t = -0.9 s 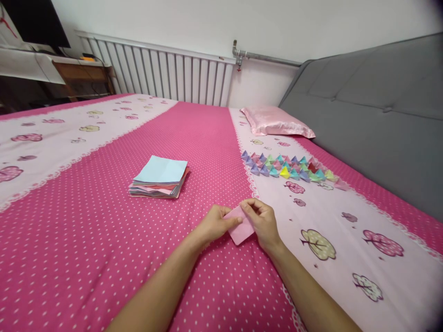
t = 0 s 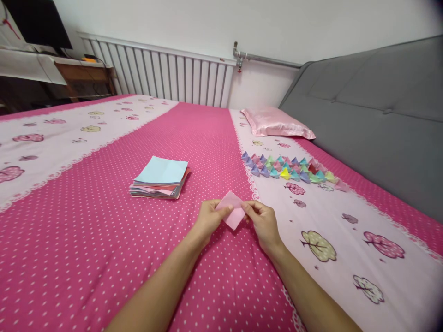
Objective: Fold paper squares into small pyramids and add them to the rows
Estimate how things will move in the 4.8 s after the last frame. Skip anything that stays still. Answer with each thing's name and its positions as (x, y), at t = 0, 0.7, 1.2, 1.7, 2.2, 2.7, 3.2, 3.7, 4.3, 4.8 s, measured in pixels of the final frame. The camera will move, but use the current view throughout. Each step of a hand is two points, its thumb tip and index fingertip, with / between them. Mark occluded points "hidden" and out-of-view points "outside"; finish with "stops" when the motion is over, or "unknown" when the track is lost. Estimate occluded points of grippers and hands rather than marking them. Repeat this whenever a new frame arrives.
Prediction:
left hand: (236, 207)/(236, 212) (235, 203)/(235, 208) (228, 199)/(229, 203) (227, 200)/(228, 203) (225, 199)/(226, 201) (225, 200)/(227, 201) (235, 205)/(237, 210) (241, 209)/(243, 213) (240, 214)/(238, 217) (241, 215)/(238, 220)
right hand: (243, 203)/(241, 208) (244, 203)/(241, 208) (243, 206)/(239, 195) (238, 214)/(234, 204) (232, 221)/(231, 204) (233, 219)/(231, 204) (236, 214)/(231, 210) (236, 211)/(239, 207) (239, 209)/(242, 198) (239, 214)/(241, 198)

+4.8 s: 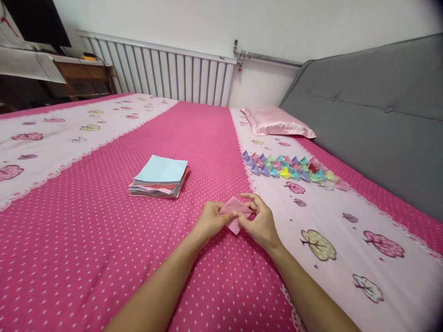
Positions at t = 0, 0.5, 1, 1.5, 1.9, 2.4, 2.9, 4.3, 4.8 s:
pink folded origami paper: (235, 211) (233, 211) (228, 206) (236, 211) (235, 209) (239, 212) (242, 212) (232, 215) (243, 197)
left hand: (240, 214)/(237, 220) (237, 211)/(233, 218) (231, 205)/(229, 211) (234, 212)/(234, 217) (231, 215)/(230, 217) (231, 218)/(234, 221) (240, 215)/(238, 222) (224, 191)/(231, 206) (219, 188)/(230, 189)
right hand: (238, 213)/(241, 197) (243, 212)/(247, 198) (249, 203)/(251, 192) (239, 209)/(238, 209) (235, 213)/(237, 217) (238, 213)/(239, 217) (241, 211)/(240, 211) (240, 213)/(238, 208) (246, 203)/(247, 197)

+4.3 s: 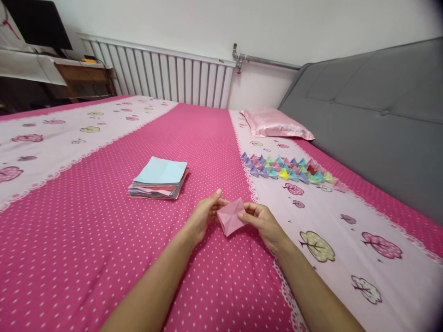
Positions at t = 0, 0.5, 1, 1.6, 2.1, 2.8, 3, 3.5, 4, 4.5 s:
pink folded origami paper: (231, 217) (242, 198) (236, 219) (228, 207) (231, 209) (238, 212) (236, 211) (235, 213) stops
left hand: (223, 193)/(230, 208) (219, 190)/(229, 190) (226, 195)/(237, 205) (220, 190)/(228, 197) (223, 193)/(231, 199) (239, 211)/(243, 206) (238, 210)/(238, 199) (240, 215)/(238, 219) (238, 215)/(233, 222) (237, 216)/(229, 224)
right hand: (239, 214)/(237, 210) (245, 204)/(246, 199) (241, 214)/(242, 208) (241, 216)/(238, 205) (239, 212)/(235, 207) (238, 209)/(238, 205) (239, 210)/(244, 198) (240, 207)/(243, 201) (237, 214)/(239, 198) (242, 215)/(242, 199)

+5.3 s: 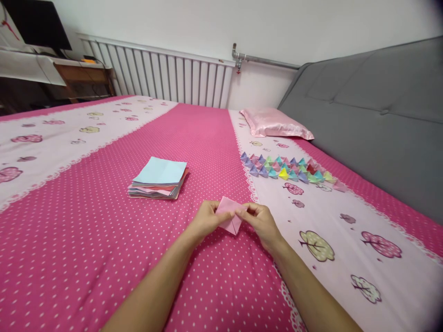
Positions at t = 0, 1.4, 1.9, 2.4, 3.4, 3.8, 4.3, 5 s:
pink folded origami paper: (230, 213) (237, 213) (242, 209) (237, 213) (231, 211) (233, 204) (234, 200) (229, 203)
left hand: (236, 214)/(233, 219) (230, 218)/(230, 224) (223, 215)/(226, 218) (235, 207)/(234, 214) (228, 205)/(231, 204) (229, 202)/(229, 205) (232, 205)/(231, 205) (235, 207)/(234, 210)
right hand: (238, 210)/(237, 212) (235, 216)/(238, 221) (243, 209)/(243, 207) (236, 215)/(232, 213) (238, 211)/(238, 200) (238, 209)/(241, 194) (239, 207)/(235, 200) (240, 207)/(239, 203)

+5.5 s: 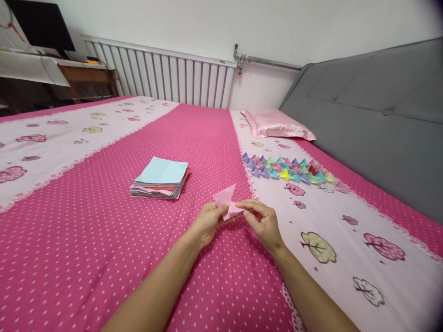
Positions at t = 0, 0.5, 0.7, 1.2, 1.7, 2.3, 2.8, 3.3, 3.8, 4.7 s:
pink folded origami paper: (228, 201) (230, 199) (229, 201) (226, 203) (226, 202) (231, 209) (229, 205) (234, 207) (239, 206) (235, 208)
left hand: (234, 205)/(237, 206) (239, 206)/(243, 207) (240, 207)/(247, 209) (239, 207)/(239, 202) (236, 205)/(236, 208) (242, 213)/(242, 213) (236, 207)/(234, 213) (242, 212)/(240, 213) (239, 208)/(236, 213) (239, 209)/(235, 198)
right hand: (244, 211)/(236, 206) (241, 210)/(239, 209) (240, 211)/(246, 208) (242, 209)/(241, 207) (244, 207)/(240, 206) (245, 213)/(243, 212) (250, 207)/(247, 206) (245, 206)/(246, 203) (242, 208)/(239, 201) (242, 209)/(238, 205)

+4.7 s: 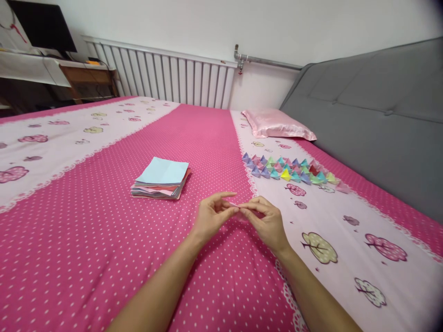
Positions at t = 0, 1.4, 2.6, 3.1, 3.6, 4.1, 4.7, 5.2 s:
pink folded origami paper: (236, 208) (237, 211) (237, 206) (238, 205) (248, 214) (245, 211) (253, 206) (252, 206)
left hand: (240, 209)/(236, 198) (234, 202)/(234, 206) (233, 199)/(234, 206) (233, 199)/(235, 206) (244, 207)/(248, 204) (252, 218)/(254, 207) (243, 213)/(235, 215) (242, 219)/(244, 203)
right hand: (243, 209)/(238, 205) (245, 208)/(243, 210) (243, 211)/(241, 201) (244, 210)/(243, 199) (242, 211)/(244, 196) (248, 212)/(241, 201) (254, 207)/(253, 197) (251, 208)/(248, 196)

